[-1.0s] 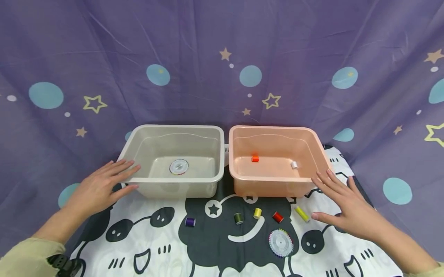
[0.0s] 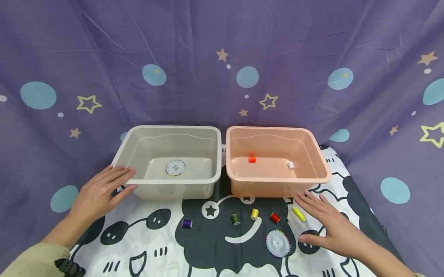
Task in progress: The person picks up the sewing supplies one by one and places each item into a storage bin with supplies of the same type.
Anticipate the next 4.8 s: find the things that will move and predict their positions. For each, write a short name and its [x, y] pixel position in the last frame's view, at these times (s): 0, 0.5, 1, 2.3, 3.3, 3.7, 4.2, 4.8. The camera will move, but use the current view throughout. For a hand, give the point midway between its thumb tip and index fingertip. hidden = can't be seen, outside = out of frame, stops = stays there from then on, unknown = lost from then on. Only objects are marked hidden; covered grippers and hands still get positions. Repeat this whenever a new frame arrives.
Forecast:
right hand: [290, 218] [282, 226] [276, 233] [274, 240] [272, 240] [270, 240] stops

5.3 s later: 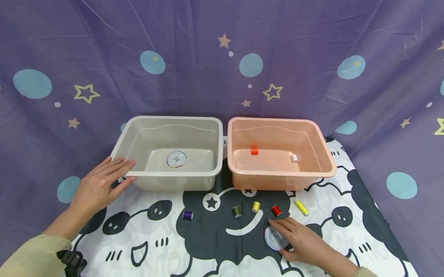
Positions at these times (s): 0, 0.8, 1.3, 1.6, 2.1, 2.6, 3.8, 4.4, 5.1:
white wheel of colored sewing pins: [276, 238] [277, 235] [277, 230] [276, 226] [276, 213] [274, 196] [263, 158] [245, 147] [221, 140]
right hand: [267, 236] [268, 236] [270, 232] [270, 227] [271, 215] [270, 197] [259, 158] [240, 148] [217, 142]

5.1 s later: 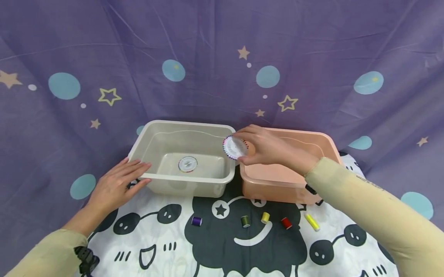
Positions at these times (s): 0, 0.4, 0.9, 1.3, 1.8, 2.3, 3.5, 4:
white wheel of colored sewing pins: [235, 147] [219, 144] [209, 145] [202, 147] [197, 152] [199, 156] [203, 162] [203, 162]
right hand: [231, 148] [214, 145] [204, 146] [198, 149] [196, 152] [196, 156] [197, 153] [201, 146]

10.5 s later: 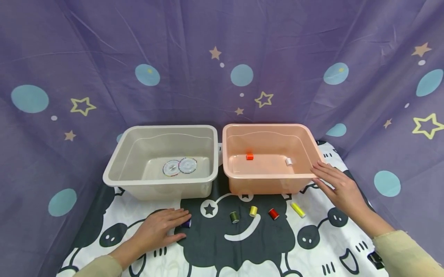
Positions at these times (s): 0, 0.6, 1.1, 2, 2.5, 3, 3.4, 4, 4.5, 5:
purple thread spool: [187, 223] [187, 223] [187, 223] [187, 224] [187, 224] [189, 219] [193, 212] [197, 200] [204, 182] [217, 168]
left hand: [183, 227] [183, 227] [184, 227] [185, 225] [185, 223] [187, 219] [192, 210] [196, 199] [203, 181] [214, 169]

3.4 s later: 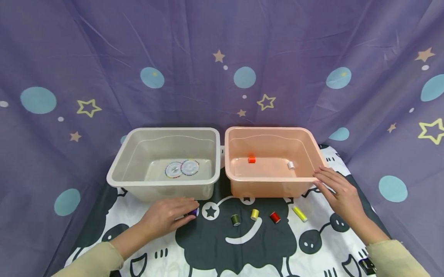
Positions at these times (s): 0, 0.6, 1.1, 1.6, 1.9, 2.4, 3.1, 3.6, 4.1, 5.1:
purple thread spool: [194, 212] [199, 200] [205, 182] [218, 169] [227, 162] [245, 153] [256, 143] [259, 143] [259, 149] [251, 163]
left hand: [193, 211] [197, 200] [205, 182] [216, 170] [225, 164] [242, 155] [251, 147] [253, 146] [252, 153] [251, 146]

